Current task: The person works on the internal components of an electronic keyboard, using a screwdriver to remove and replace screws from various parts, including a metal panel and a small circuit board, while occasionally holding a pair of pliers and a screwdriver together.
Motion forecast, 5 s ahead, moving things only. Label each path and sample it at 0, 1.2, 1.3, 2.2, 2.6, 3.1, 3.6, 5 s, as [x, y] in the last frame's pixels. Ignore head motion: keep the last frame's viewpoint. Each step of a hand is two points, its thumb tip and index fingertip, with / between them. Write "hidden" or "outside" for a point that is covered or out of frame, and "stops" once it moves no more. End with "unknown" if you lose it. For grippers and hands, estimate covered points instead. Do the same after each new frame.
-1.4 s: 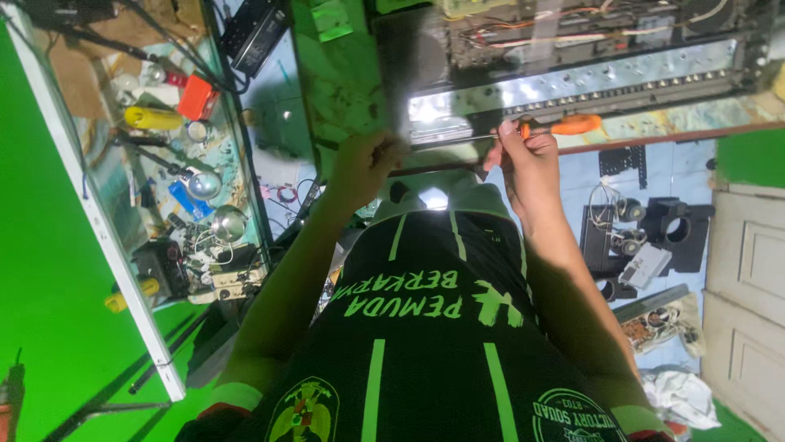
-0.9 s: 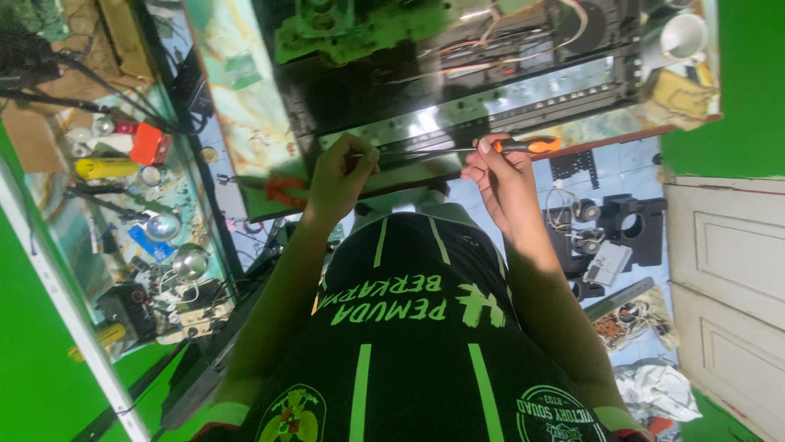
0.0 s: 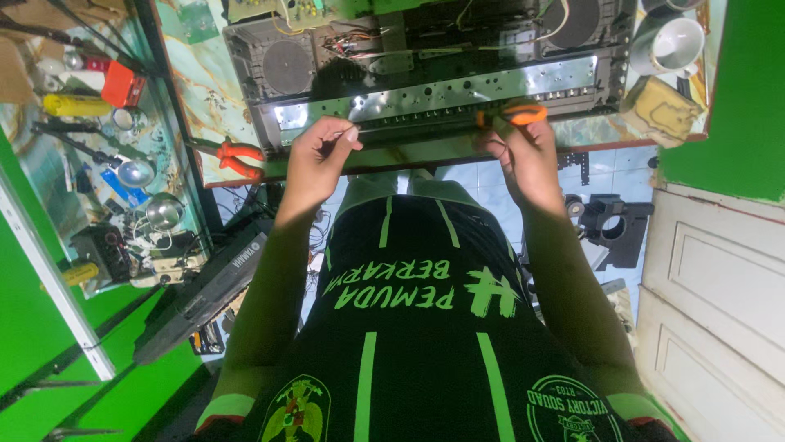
orange and black screwdriver: [476, 120] [479, 149] [497, 156] [575, 221] [542, 248] [603, 187] [612, 140] [590, 140]
left hand: [353, 135]/[355, 133] [367, 171]/[371, 182] [390, 170]/[389, 183] [386, 174]/[394, 164] [383, 200]/[384, 182] [486, 129]/[481, 102] [507, 107]/[517, 57] [447, 111]/[435, 81]
right hand: [500, 123]/[499, 116] [424, 154]/[416, 158] [422, 163]/[413, 165] [506, 174]/[498, 168] [536, 188]/[519, 176] [599, 123]/[600, 108] [590, 85]/[605, 72] [555, 92]/[565, 81]

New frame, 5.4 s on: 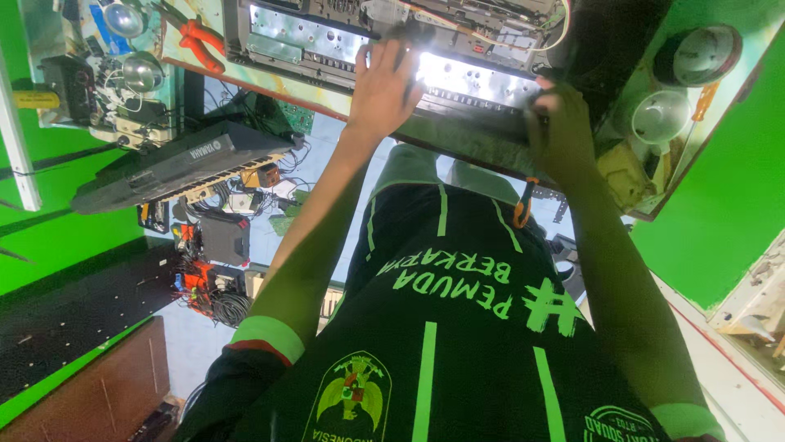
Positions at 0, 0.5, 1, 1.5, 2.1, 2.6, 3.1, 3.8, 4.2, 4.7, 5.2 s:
orange and black screwdriver: [534, 176] [518, 194] [412, 157] [383, 133] [418, 143] [472, 227] [546, 294] [552, 294] [574, 297] [589, 315] [611, 291]
left hand: [419, 84]/[415, 49] [371, 88]/[371, 49] [305, 80]/[293, 35] [297, 64]/[283, 9] [294, 53]/[297, 37] [346, 79]/[343, 75] [426, 159]/[433, 150] [455, 145]/[456, 136] [448, 142]/[455, 143] [440, 161]/[449, 168] [435, 163]/[443, 154]
right hand: [529, 113]/[536, 108] [512, 130]/[504, 103] [410, 96]/[416, 80] [396, 73]/[405, 66] [426, 82]/[414, 61] [489, 150]/[498, 129] [532, 213]/[536, 204] [523, 222]/[517, 211] [519, 220]/[519, 212] [530, 236]/[524, 231] [581, 227]/[570, 225]

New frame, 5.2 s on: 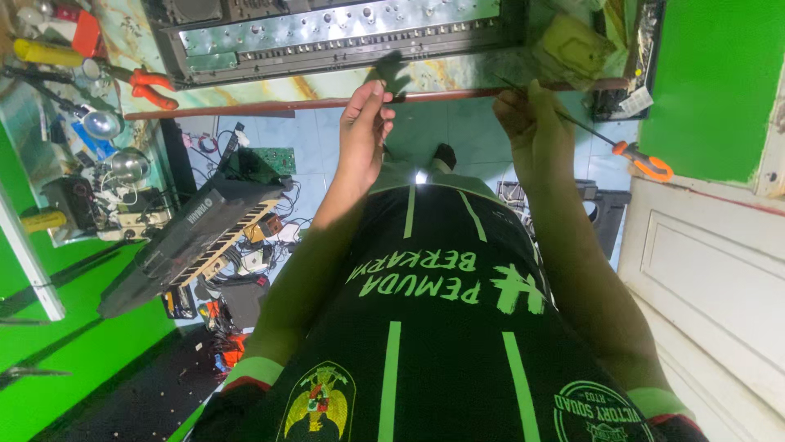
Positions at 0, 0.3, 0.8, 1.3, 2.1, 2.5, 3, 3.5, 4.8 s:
orange and black screwdriver: [600, 138] [613, 146] [575, 229] [569, 233] [586, 201] [577, 177] [556, 125] [568, 83] [660, 21]
small metal screw: hidden hidden [438, 111] [437, 113] [444, 108] [438, 99] [425, 49] outside outside
left hand: [378, 93]/[384, 85] [385, 95]/[395, 95] [428, 115]/[441, 111] [425, 116]/[440, 111] [435, 112]/[446, 102] [430, 103]/[439, 93] [412, 58]/[420, 37] [420, 6]/outside [487, 49]/[488, 8]
right hand: [540, 87]/[529, 91] [537, 96]/[520, 91] [467, 152]/[472, 137] [463, 151]/[467, 136] [475, 134]/[474, 126] [471, 116]/[466, 112] [455, 68]/[456, 59] [465, 18]/[468, 16] outside

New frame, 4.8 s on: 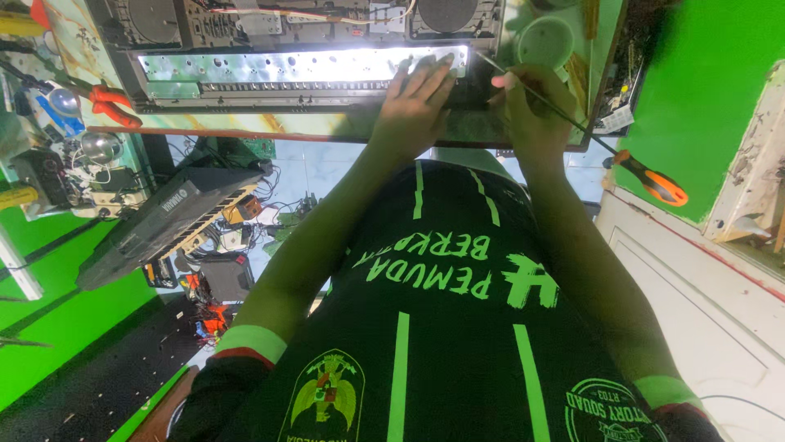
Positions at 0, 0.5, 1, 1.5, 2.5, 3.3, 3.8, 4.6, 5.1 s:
orange and black screwdriver: [597, 140] [572, 137] [549, 140] [531, 142] [510, 145] [501, 141] [501, 134] [498, 88] [487, 89]
left hand: [448, 114]/[451, 76] [453, 122]/[453, 73] [452, 121]/[455, 68] [444, 119]/[454, 66] [440, 91]/[455, 53] [436, 93]/[457, 54] [434, 88]/[456, 57] [443, 78]/[461, 45] [472, 98]/[485, 80]
right hand: [510, 81]/[510, 77] [496, 79]/[498, 76] [486, 85]/[490, 80] [476, 86]/[482, 80] [470, 77]/[475, 78] [466, 76]/[470, 75] [465, 71]/[472, 69] [464, 71]/[469, 62] [489, 86]/[488, 49]

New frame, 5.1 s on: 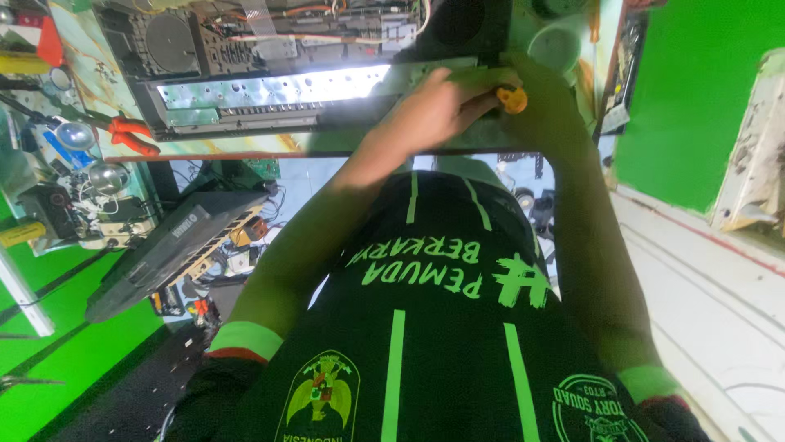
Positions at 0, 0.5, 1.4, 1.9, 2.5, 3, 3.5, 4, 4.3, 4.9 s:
orange and black screwdriver: [505, 95] [510, 92] [511, 68] [514, 63] [550, 67] [551, 71] [558, 80] [548, 73] [546, 61] [540, 68]
left hand: [492, 103]/[503, 86] [491, 95]/[500, 80] [501, 84]/[514, 53] [500, 81]/[506, 65] [452, 74]/[457, 67] [454, 88]/[468, 67] [462, 81]/[470, 69] [460, 72]/[467, 66] stops
right hand: [506, 92]/[505, 57] [531, 104]/[515, 67] [511, 81]/[517, 63] [521, 82]/[518, 44] [510, 76]/[515, 62] [505, 77]/[499, 68] [505, 76]/[501, 71] [498, 74]/[497, 72] stops

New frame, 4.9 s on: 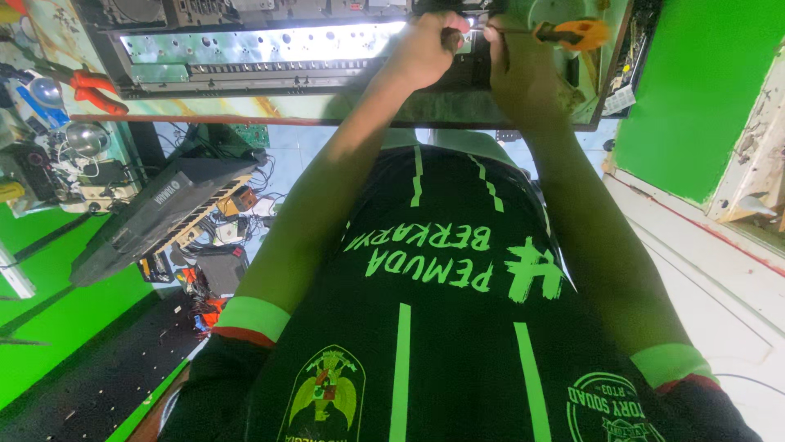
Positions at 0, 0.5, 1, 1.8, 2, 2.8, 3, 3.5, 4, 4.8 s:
orange and black screwdriver: [540, 32] [531, 38] [510, 39] [488, 46] [503, 46] [493, 39] [498, 41] [511, 47] [507, 54] [491, 53]
left hand: [457, 35]/[464, 30] [447, 33]/[457, 31] [458, 53]/[483, 29] [498, 69]/[503, 46] [504, 64]/[514, 35] [481, 59]/[492, 10] [497, 71]/[506, 44] [506, 68]/[521, 31] [492, 70]/[496, 40] [487, 64]/[499, 36]
right hand: [491, 36]/[493, 29] [488, 41]/[488, 34] [480, 44]/[479, 38] [510, 63]/[497, 42] [496, 59]/[519, 35] [483, 68]/[518, 35] [509, 74]/[494, 58] [502, 65]/[517, 39] [483, 68]/[488, 45] [508, 53]/[485, 28]

